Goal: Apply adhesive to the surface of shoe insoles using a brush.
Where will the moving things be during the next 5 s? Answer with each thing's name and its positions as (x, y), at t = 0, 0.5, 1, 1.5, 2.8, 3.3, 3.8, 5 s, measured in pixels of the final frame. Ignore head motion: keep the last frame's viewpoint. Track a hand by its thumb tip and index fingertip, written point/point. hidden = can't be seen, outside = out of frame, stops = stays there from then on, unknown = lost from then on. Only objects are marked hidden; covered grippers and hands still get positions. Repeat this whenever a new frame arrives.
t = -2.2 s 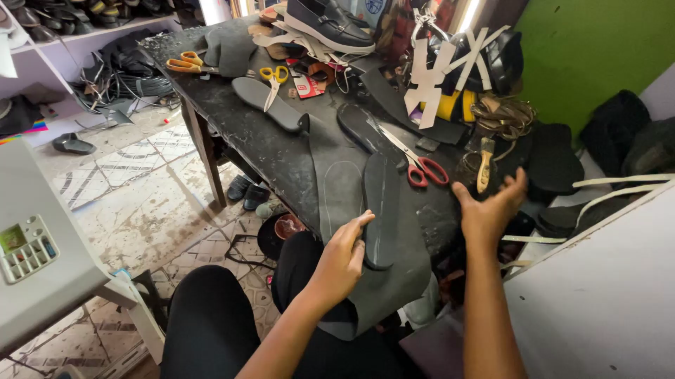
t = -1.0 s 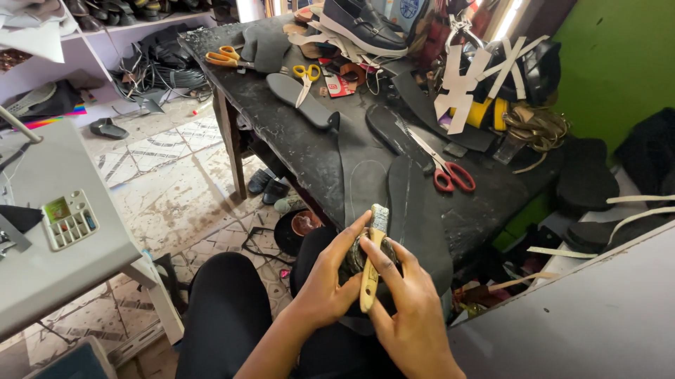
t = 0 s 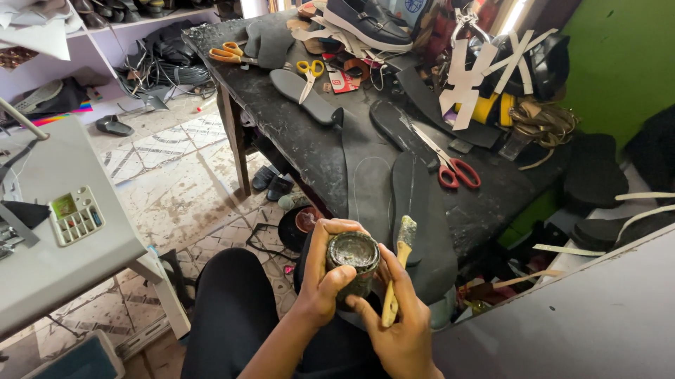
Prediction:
wooden-handled glue brush: (399, 268) (396, 275) (394, 283) (501, 299) (374, 289) (427, 277) (412, 279) hidden
small glue tin with hinged lid: (352, 263) (345, 283) (344, 290) (342, 282) (352, 283) (343, 279) (345, 275) (319, 154)
left hand: (349, 269)/(354, 233) (323, 230)/(332, 248) (281, 232)/(356, 253) (286, 231)/(350, 252) (329, 224)/(367, 260) (316, 221)/(355, 251) (327, 227)/(355, 244) (271, 120)/(310, 127)
right hand: (349, 300)/(384, 246) (358, 310)/(372, 259) (361, 319)/(374, 275) (518, 316)/(496, 262) (357, 286)/(366, 282) (444, 258)/(439, 265) (438, 260)/(426, 271) unknown

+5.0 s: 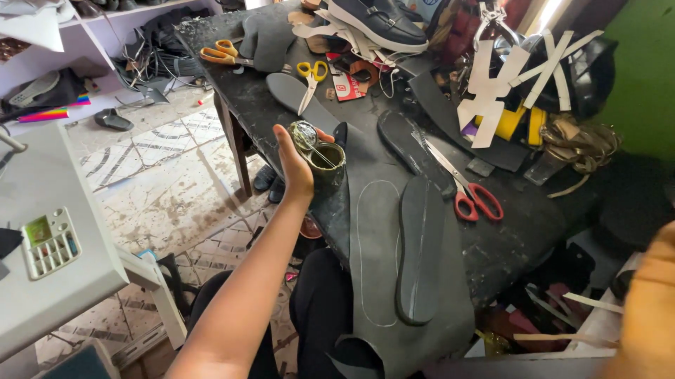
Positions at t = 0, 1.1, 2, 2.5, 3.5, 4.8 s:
wooden-handled glue brush: hidden (483, 193) (457, 233) (457, 249) (503, 252) (424, 329)
dark grey insole with chalk line: (420, 248) (420, 248) (418, 242) (417, 251) (412, 303) (370, 282)
left hand: (272, 128)/(318, 135) (437, 330)/(413, 280) (414, 292)/(390, 251) (387, 301)/(401, 259) (362, 362)/(385, 301) (353, 357)/(357, 291)

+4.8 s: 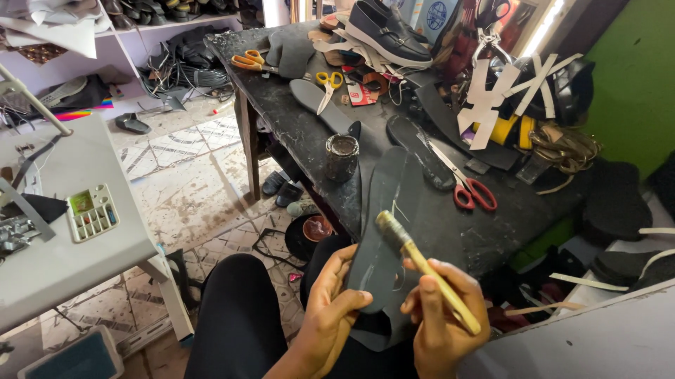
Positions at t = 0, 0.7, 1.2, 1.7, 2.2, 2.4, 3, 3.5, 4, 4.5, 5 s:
wooden-handled glue brush: (425, 268) (465, 239) (469, 227) (478, 226) (426, 269) (465, 250) (454, 269) (445, 295) (496, 262) (631, 317) (594, 336)
dark grey insole with chalk line: (382, 232) (405, 261) (405, 269) (409, 285) (405, 284) (412, 283) (410, 281) (417, 274) (418, 271) (412, 259) (429, 249)
left hand: (366, 294)/(368, 248) (374, 316)/(391, 267) (371, 316)/(395, 274) (369, 324)/(397, 283) (372, 325)/(399, 284) (374, 325)/(399, 285) (375, 325)/(396, 282) (372, 322)/(393, 278) (375, 317)/(395, 277) (392, 283)/(400, 259) (415, 276)/(404, 250)
right hand: (432, 274)/(437, 261) (436, 251)/(441, 246) (444, 240)/(448, 237) (457, 234)/(462, 231) (424, 269)/(424, 268) (440, 261)/(442, 260) (442, 269)/(447, 267) (432, 292)/(438, 289) (465, 270)/(470, 267) (604, 304)/(602, 309) (567, 321)/(573, 324)

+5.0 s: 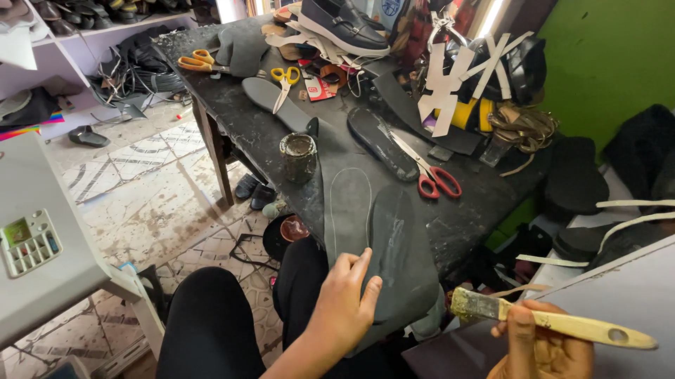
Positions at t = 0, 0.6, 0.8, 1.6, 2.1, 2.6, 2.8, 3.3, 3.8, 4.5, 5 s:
wooden-handled glue brush: (548, 320) (490, 270) (449, 227) (298, 126) (300, 131) (296, 133) (297, 131) (297, 133) (326, 111) (351, 69) (400, 133)
left hand: (377, 277)/(366, 251) (303, 157)/(271, 120) (310, 150)/(291, 117) (281, 115)/(293, 132) (282, 117)/(295, 134) (283, 117)/(294, 134) (284, 117)/(295, 133) (284, 117)/(297, 132) (284, 118)/(294, 136) (288, 122)/(299, 132) (308, 145)/(295, 134)
right hand: (522, 307)/(529, 310) (494, 271)/(487, 262) (457, 227)/(462, 212) (293, 127)/(305, 121) (295, 133)/(309, 127) (294, 136)/(305, 126) (293, 136)/(306, 126) (289, 135)/(304, 127) (324, 91)/(337, 95) (375, 59)/(363, 55) (581, 32)/(558, 55)

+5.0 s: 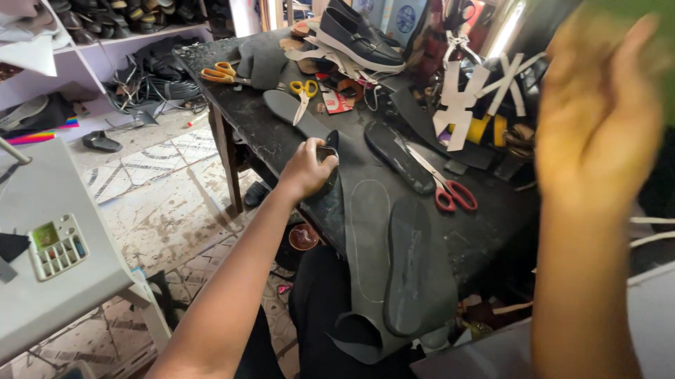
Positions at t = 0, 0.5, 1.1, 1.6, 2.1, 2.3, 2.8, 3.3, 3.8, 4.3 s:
wooden-handled glue brush: (430, 145) (473, 206) (430, 182) (434, 203) (430, 174) (416, 180) (414, 173) (414, 171) (413, 169) (414, 165)
left hand: (335, 154)/(321, 142) (408, 264)/(384, 219) (404, 266)/(397, 209) (403, 267)/(391, 210) (401, 268)/(390, 211) (401, 267)/(390, 211) (400, 267)/(390, 212) (401, 265)/(389, 215) (402, 265)/(374, 195) (402, 266)/(376, 196)
right hand: (622, 57)/(599, 77) (470, 203)/(469, 200) (421, 195)/(428, 188) (423, 218)/(428, 211) (415, 191)/(426, 187) (407, 195)/(416, 188) (408, 188)/(416, 181) stops

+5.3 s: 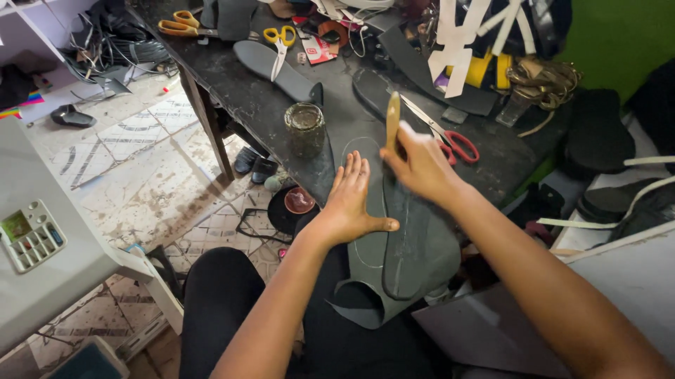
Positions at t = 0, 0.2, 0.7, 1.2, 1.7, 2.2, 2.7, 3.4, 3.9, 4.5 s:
wooden-handled glue brush: (391, 132) (400, 127) (399, 126) (391, 133) (392, 125) (391, 121) (490, 89) (423, 141) (442, 152) (460, 186)
left hand: (395, 229)/(361, 156) (395, 230)/(362, 157) (395, 230)/(361, 157) (395, 230)/(361, 156) (395, 230)/(362, 156) (396, 229)/(361, 156) (397, 231)/(363, 159) (395, 229)/(376, 165) stops
right hand: (384, 152)/(396, 141) (391, 149)/(400, 138) (390, 145)/(396, 136) (388, 150)/(393, 139) (387, 147)/(394, 137) (388, 142)/(397, 132) (455, 97)/(466, 92) (404, 153)/(421, 150) (421, 166)/(432, 159) (442, 192)/(445, 194)

